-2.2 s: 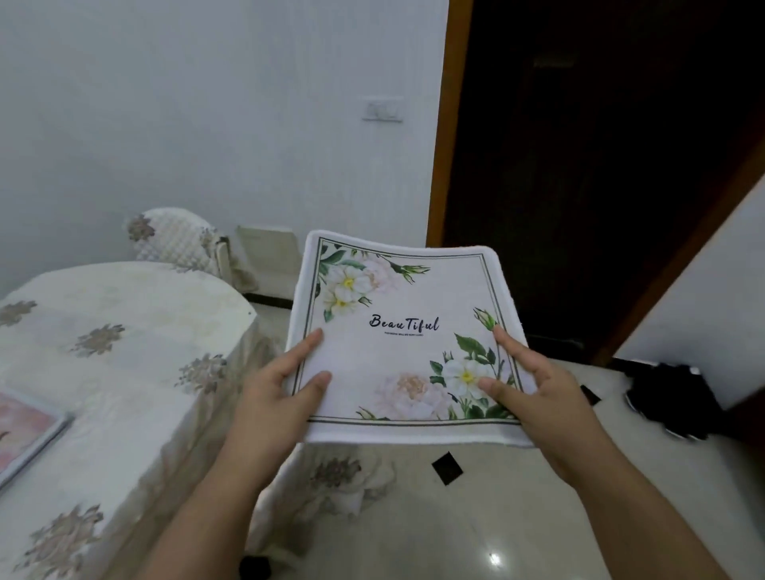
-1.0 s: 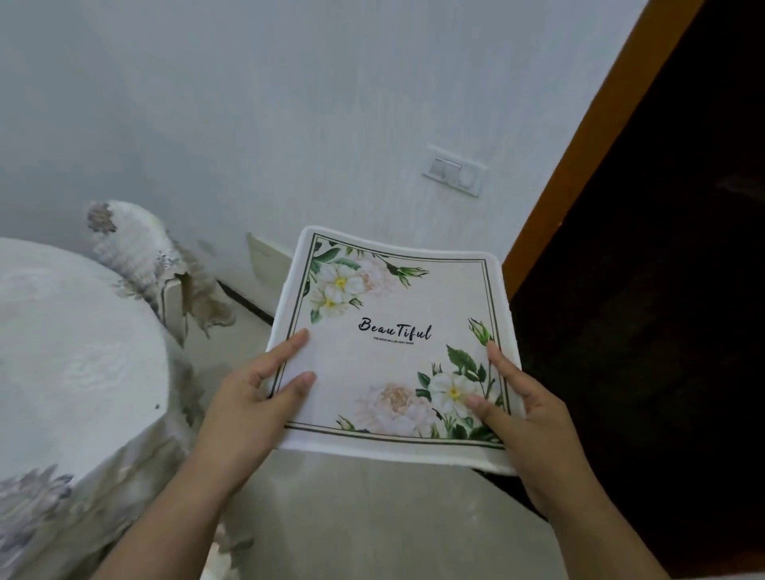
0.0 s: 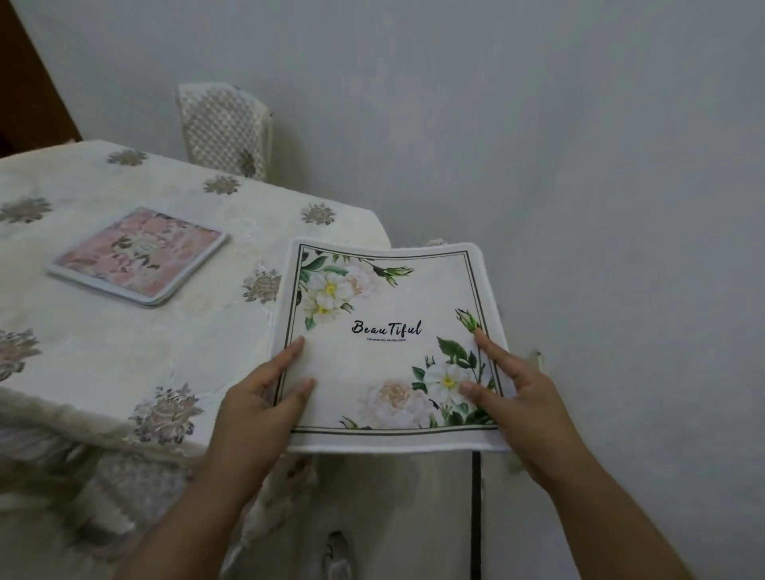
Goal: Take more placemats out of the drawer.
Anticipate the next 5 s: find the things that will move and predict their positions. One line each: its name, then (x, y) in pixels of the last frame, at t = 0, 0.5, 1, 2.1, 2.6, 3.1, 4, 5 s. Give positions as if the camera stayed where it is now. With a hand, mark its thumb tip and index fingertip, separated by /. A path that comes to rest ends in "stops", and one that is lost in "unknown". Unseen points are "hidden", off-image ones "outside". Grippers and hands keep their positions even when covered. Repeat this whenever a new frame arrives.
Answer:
white floral placemat with 'Beautiful' lettering: (387, 331) (377, 219) (348, 219) (324, 289) (321, 291) (322, 291) (321, 296) (323, 288)
left hand: (312, 379)/(302, 337) (341, 253)/(328, 224) (348, 261)/(330, 239) (341, 320)/(308, 321) (338, 324)/(305, 325) (369, 301)/(345, 295) (289, 276)/(266, 273) (334, 241)/(297, 249)
right hand: (458, 387)/(477, 331) (437, 236)/(438, 200) (397, 219)/(382, 190) (365, 273)/(341, 254) (363, 274)/(342, 258) (375, 302)/(350, 290) (291, 273)/(276, 264) (334, 222)/(312, 209)

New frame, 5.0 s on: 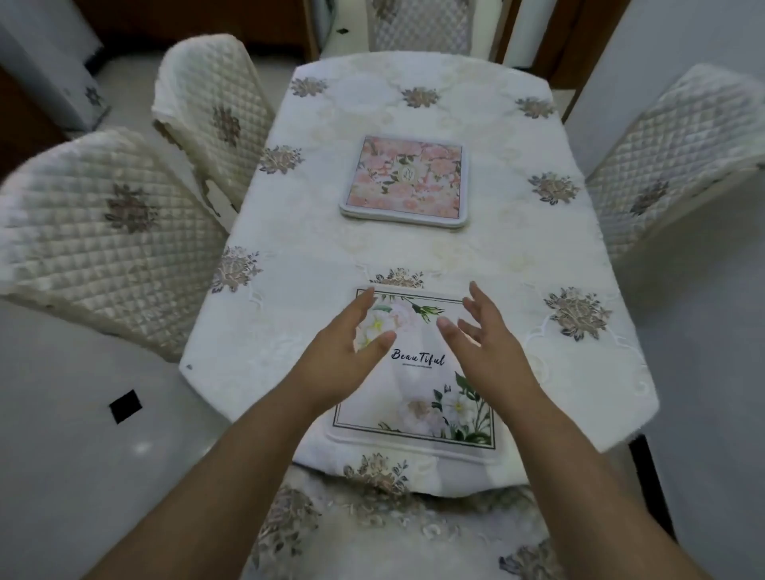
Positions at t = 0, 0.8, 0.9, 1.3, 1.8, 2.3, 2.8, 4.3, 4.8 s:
pink floral placemat: (409, 175) (409, 175) (409, 175) (409, 175) (409, 175) (409, 175) (406, 176) (349, 241) (242, 182)
left hand: (392, 330)/(372, 286) (102, 343)/(113, 290) (50, 333)/(67, 281) outside (188, 184)/(207, 153) (320, 208)/(339, 194) (339, 196)/(345, 199) (262, 194)/(281, 170) (112, 126)/(117, 80)
right hand: (442, 317)/(472, 278) (196, 335)/(259, 290) (138, 317)/(211, 276) (66, 231)/(140, 203) (262, 207)/(302, 198) (340, 208)/(359, 204) (355, 211)/(372, 206) (325, 287)/(355, 243) (183, 204)/(224, 150)

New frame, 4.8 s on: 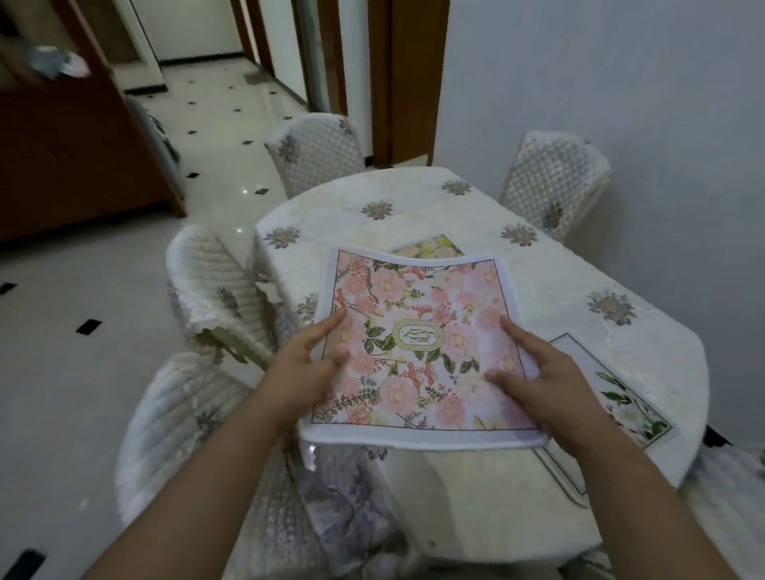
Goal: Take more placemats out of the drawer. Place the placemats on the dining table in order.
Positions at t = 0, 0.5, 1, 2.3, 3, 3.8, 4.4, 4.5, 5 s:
pink floral placemat: (418, 337) (13, 493) outside (13, 188) (157, 127) (258, 111) (346, 157) (352, 167) (359, 178)
left hand: (347, 347)/(345, 306) outside outside outside (138, 126)/(148, 109) (262, 120)/(274, 106) (339, 165)/(354, 158) (344, 174)/(360, 167) (345, 185)/(362, 176)
right hand: (486, 373)/(499, 315) (82, 554)/(102, 458) outside (28, 207)/(69, 181) (168, 147)/(195, 132) (261, 138)/(283, 129) (354, 185)/(377, 176) (361, 195)/(384, 188) (366, 211)/(389, 205)

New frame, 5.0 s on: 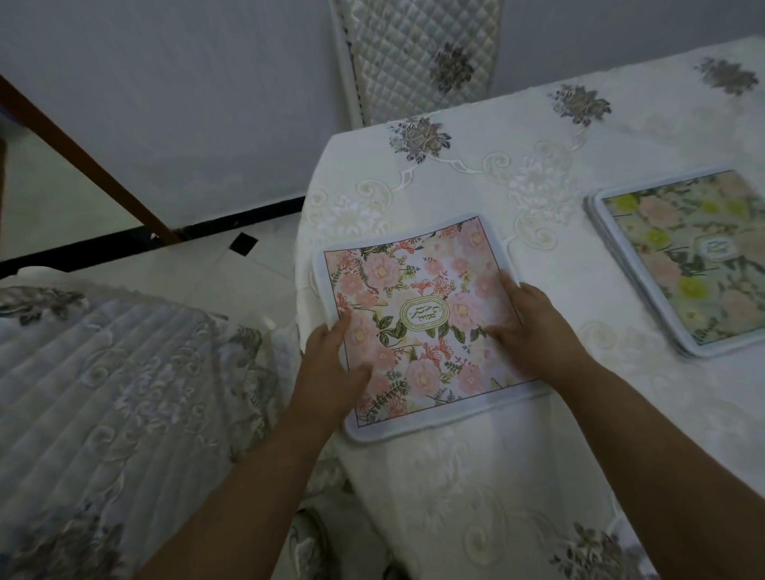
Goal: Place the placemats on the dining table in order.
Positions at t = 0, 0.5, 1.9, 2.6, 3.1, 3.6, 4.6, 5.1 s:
pink floral placemat: (424, 315) (425, 315) (423, 318) (485, 326) stops
green and yellow floral placemat: (718, 250) (718, 250) (718, 250) (709, 247) (707, 271) (744, 360) hidden hidden
left hand: (371, 362)/(345, 310) (426, 397)/(406, 351) (396, 275)/(369, 244) (546, 321)/(549, 284) (635, 265)/(625, 229) (631, 329)/(667, 323) unknown
right hand: (486, 328)/(503, 271) (458, 377)/(474, 332) (564, 255)/(576, 249) (699, 324)/(739, 320) (749, 353)/(761, 323) outside unknown

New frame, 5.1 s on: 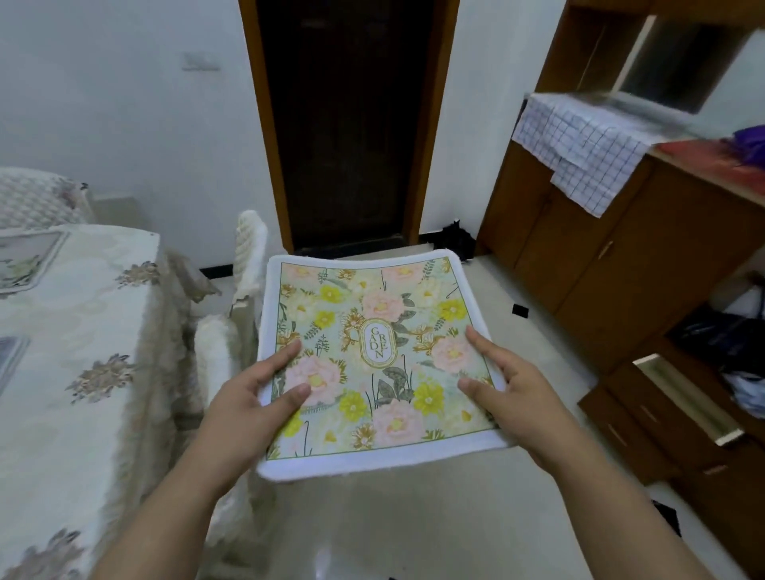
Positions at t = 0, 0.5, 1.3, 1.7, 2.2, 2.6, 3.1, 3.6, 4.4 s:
green and yellow floral placemat: (378, 343) (343, 243) (218, 184) (156, 206) (114, 244) (93, 265) (90, 267) (87, 269) (88, 256)
left hand: (307, 387)/(299, 341) (299, 285)/(287, 255) (209, 226)/(182, 214) (159, 250)/(128, 245) (120, 278)/(92, 282) (106, 296)/(78, 302) (104, 304)/(75, 309) (102, 305)/(72, 312) (133, 281)/(106, 289)
right hand: (459, 377)/(468, 324) (404, 264)/(402, 229) (256, 181)/(235, 159) (185, 198)/(158, 185) (143, 234)/(119, 229) (122, 257)/(98, 253) (122, 260)/(100, 255) (119, 262)/(94, 255) (141, 265)/(118, 263)

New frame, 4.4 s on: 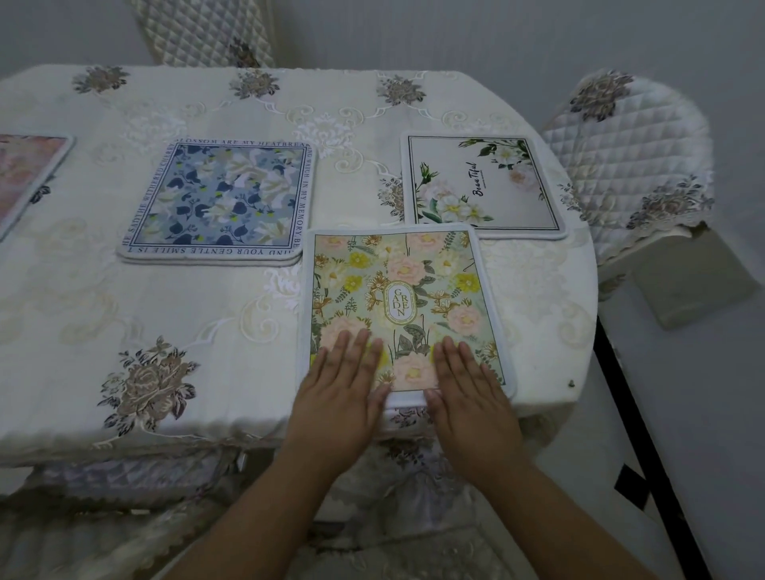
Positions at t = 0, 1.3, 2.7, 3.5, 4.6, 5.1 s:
blue floral placemat: (226, 197) (226, 197) (226, 197) (226, 197) (226, 197) (205, 190)
left hand: (382, 383)/(372, 337) (332, 306)/(311, 268) (339, 309)/(319, 269) (361, 278)/(333, 247) (145, 251)/(124, 235) (136, 216)/(125, 217)
right hand: (434, 388)/(442, 343) (444, 306)/(467, 273) (444, 266)/(468, 239) (419, 255)/(442, 229) (274, 237)/(286, 232) (268, 219)/(274, 223)

